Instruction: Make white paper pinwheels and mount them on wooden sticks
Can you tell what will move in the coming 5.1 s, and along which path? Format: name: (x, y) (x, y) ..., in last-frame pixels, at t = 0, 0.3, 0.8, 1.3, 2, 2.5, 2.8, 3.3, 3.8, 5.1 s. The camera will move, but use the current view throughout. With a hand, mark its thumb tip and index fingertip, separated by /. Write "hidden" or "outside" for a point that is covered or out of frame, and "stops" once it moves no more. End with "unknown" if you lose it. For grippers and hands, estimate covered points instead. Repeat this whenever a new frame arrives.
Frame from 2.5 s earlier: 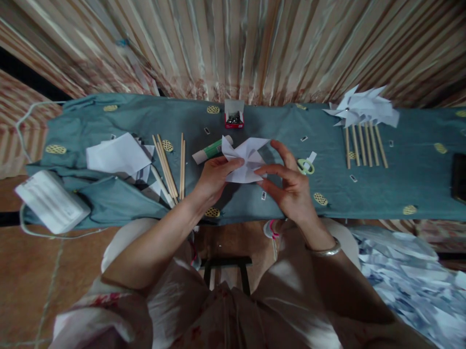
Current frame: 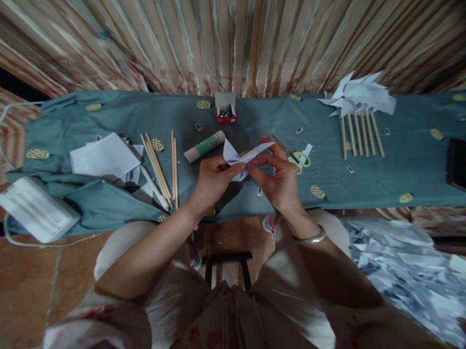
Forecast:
white paper pinwheel: (244, 160) (242, 159) (243, 163) (242, 166) (244, 167) (238, 167) (216, 154) (152, 107) (141, 105) (160, 111)
left hand: (248, 164)/(245, 162) (245, 163)/(242, 162) (244, 166)/(242, 167) (246, 170)/(243, 166) (245, 173)/(243, 167) (238, 171)/(235, 170) (219, 157)/(217, 154) (160, 110)/(160, 116) (148, 110)/(148, 118) (167, 116)/(164, 120)
right hand: (248, 165)/(249, 167) (248, 165)/(249, 168) (250, 162)/(251, 164) (239, 171)/(243, 167) (240, 170)/(239, 165) (242, 167)/(241, 166) (256, 147)/(250, 154) (235, 125)/(232, 125) (226, 110)/(224, 112) (232, 176)/(231, 176)

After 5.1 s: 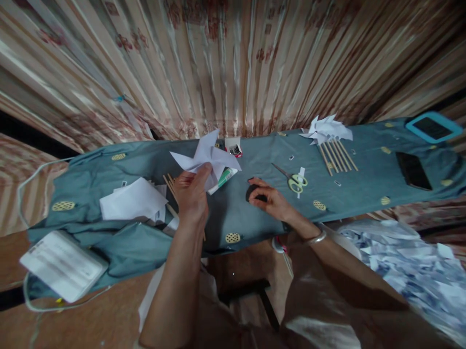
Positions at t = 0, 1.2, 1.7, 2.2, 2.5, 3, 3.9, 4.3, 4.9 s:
white paper pinwheel: (206, 161) (225, 167) (228, 169) (236, 172) (248, 179) (259, 185) stops
small metal thumbtack: hidden hidden hidden hidden (274, 186) (262, 188) stops
left hand: (213, 164)/(207, 166) (229, 170)/(224, 173) (233, 172)/(228, 172) (243, 176)/(235, 176) (255, 182)/(247, 180) (263, 190)/(260, 186) stops
right hand: (249, 201)/(248, 202) (256, 200)/(254, 205) (258, 199)/(256, 201) (263, 197)/(259, 201) (274, 188)/(274, 189) (265, 189)/(263, 190) (263, 191)/(261, 192) stops

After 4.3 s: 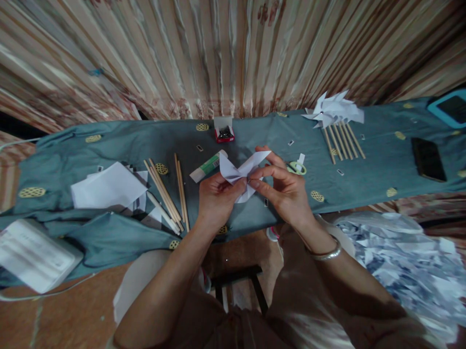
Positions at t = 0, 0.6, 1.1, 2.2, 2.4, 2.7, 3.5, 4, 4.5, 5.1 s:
small metal thumbtack: (248, 177) (247, 177) (245, 177) (239, 172) stops
left hand: (248, 180)/(245, 174) (248, 179)/(245, 175) (246, 178)/(244, 174) (240, 174)/(238, 171) (238, 173)/(237, 171) (237, 174)/(237, 171) (236, 174)/(236, 172) (236, 173)/(236, 172) (234, 175)/(235, 174) (240, 173)/(239, 167)
right hand: (250, 180)/(248, 181) (248, 181)/(251, 180) (247, 180)/(252, 175) (241, 172)/(246, 163) (239, 171)/(243, 158) (239, 170)/(242, 160) (238, 171)/(245, 167) (238, 172)/(246, 168) (237, 174)/(245, 168) (240, 170)/(244, 163)

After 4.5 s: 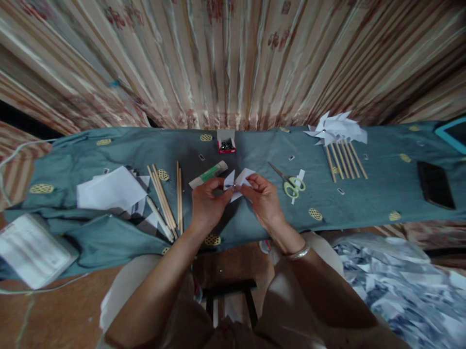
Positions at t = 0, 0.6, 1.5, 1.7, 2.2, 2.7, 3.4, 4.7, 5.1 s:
white paper pinwheel: (236, 184) (235, 182) (235, 181) (235, 181) (233, 182) (234, 185) (231, 190) (246, 184) (252, 195)
small metal thumbtack: (235, 185) (236, 183) (236, 184) (236, 184) (238, 183) hidden hidden (248, 184) (254, 195)
left hand: (232, 188)/(233, 187) (237, 187)/(236, 180) (241, 184)/(236, 182) (241, 184)/(236, 181) (241, 184)/(235, 180) (241, 186)/(237, 185) (237, 191)/(231, 186) (177, 181)/(180, 175) (184, 183)/(182, 179)
right hand: (233, 187)/(243, 182) (236, 185)/(242, 177) (237, 185)/(244, 176) (237, 185)/(244, 176) (241, 180)/(242, 182) (235, 188)/(237, 187) (231, 195)/(231, 189) (250, 188)/(248, 183) (257, 200)/(254, 191)

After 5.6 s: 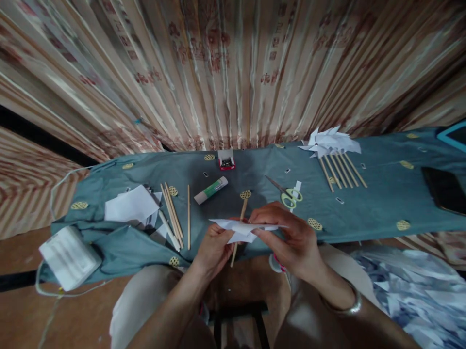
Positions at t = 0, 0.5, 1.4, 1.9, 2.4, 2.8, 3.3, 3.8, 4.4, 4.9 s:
white paper pinwheel: (244, 230) (244, 225) (245, 224) (245, 225) (246, 226) (248, 224) (247, 227) (247, 228) (251, 217) (243, 212)
wooden stick: (239, 233) (242, 233) (242, 233) (242, 233) (243, 234) (242, 236) (240, 234) (240, 235) (239, 241) (231, 257)
left hand: (246, 228)/(243, 226) (248, 227)/(243, 230) (254, 232)/(243, 232) (255, 232)/(242, 230) (255, 231)/(245, 229) (252, 234)/(241, 235) (248, 235)/(241, 231) (252, 235)/(241, 232) (253, 232)/(246, 232) (243, 238)/(240, 231)
right hand: (253, 230)/(249, 229) (258, 224)/(251, 220) (260, 221)/(253, 218) (260, 221)/(253, 220) (262, 222)/(254, 222) (258, 219)/(256, 219) (258, 222)/(254, 224) (259, 221)/(254, 224) (255, 216)/(254, 212) (243, 215)/(243, 212)

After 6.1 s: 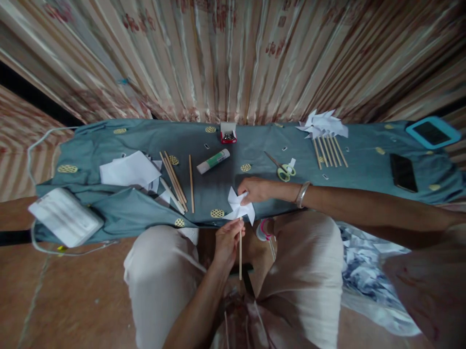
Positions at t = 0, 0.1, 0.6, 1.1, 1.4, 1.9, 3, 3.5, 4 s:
white paper pinwheel: (240, 206) (240, 206) (239, 205) (240, 205) (240, 205) (239, 206) (239, 205) (244, 189) (242, 157)
wooden stick: (240, 243) (241, 243) (243, 242) (243, 240) (243, 239) (242, 238) (245, 244) (243, 231) (237, 198)
left hand: (248, 222)/(242, 220) (247, 222)/(241, 219) (247, 220)/(242, 219) (246, 218)/(243, 219) (245, 218)/(243, 218) (246, 217)/(244, 219) (249, 230)/(245, 226) (251, 218)/(243, 214) (248, 185)/(239, 183)
right hand: (243, 204)/(242, 204) (243, 204)/(243, 204) (243, 204)/(245, 204) (243, 203)/(244, 204) (244, 203)/(243, 205) (243, 202)/(244, 204) (243, 204)/(245, 202) (245, 191)/(248, 189) (242, 160)/(244, 160)

